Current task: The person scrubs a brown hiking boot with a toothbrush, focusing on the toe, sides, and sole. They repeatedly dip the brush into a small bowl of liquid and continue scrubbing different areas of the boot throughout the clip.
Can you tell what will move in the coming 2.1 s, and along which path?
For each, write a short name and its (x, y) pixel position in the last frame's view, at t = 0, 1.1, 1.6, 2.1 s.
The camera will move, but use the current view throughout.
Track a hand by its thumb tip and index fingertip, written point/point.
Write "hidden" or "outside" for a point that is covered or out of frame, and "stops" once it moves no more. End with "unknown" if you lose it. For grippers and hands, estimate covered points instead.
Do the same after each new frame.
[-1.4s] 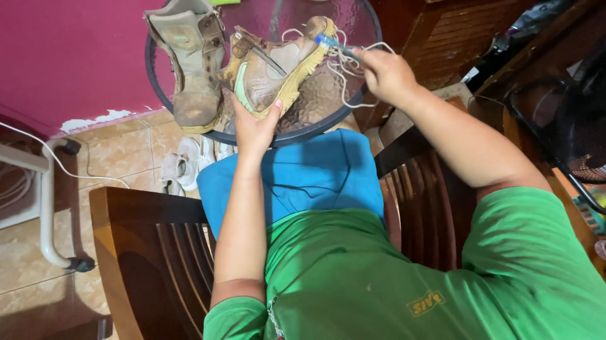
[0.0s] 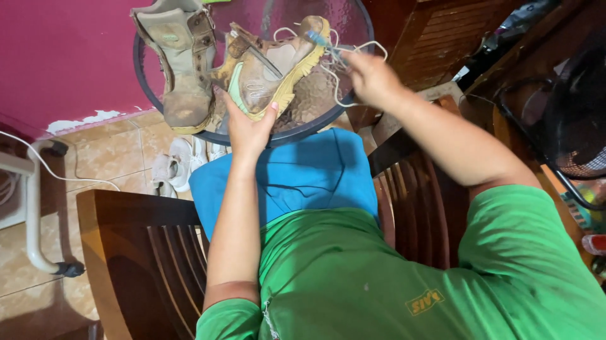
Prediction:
blue toothbrush: (330, 50) (312, 60) (321, 47) (318, 56)
right hand: (352, 69)/(337, 54) (339, 81)/(323, 60) (344, 72)/(330, 50) (347, 71)/(327, 56)

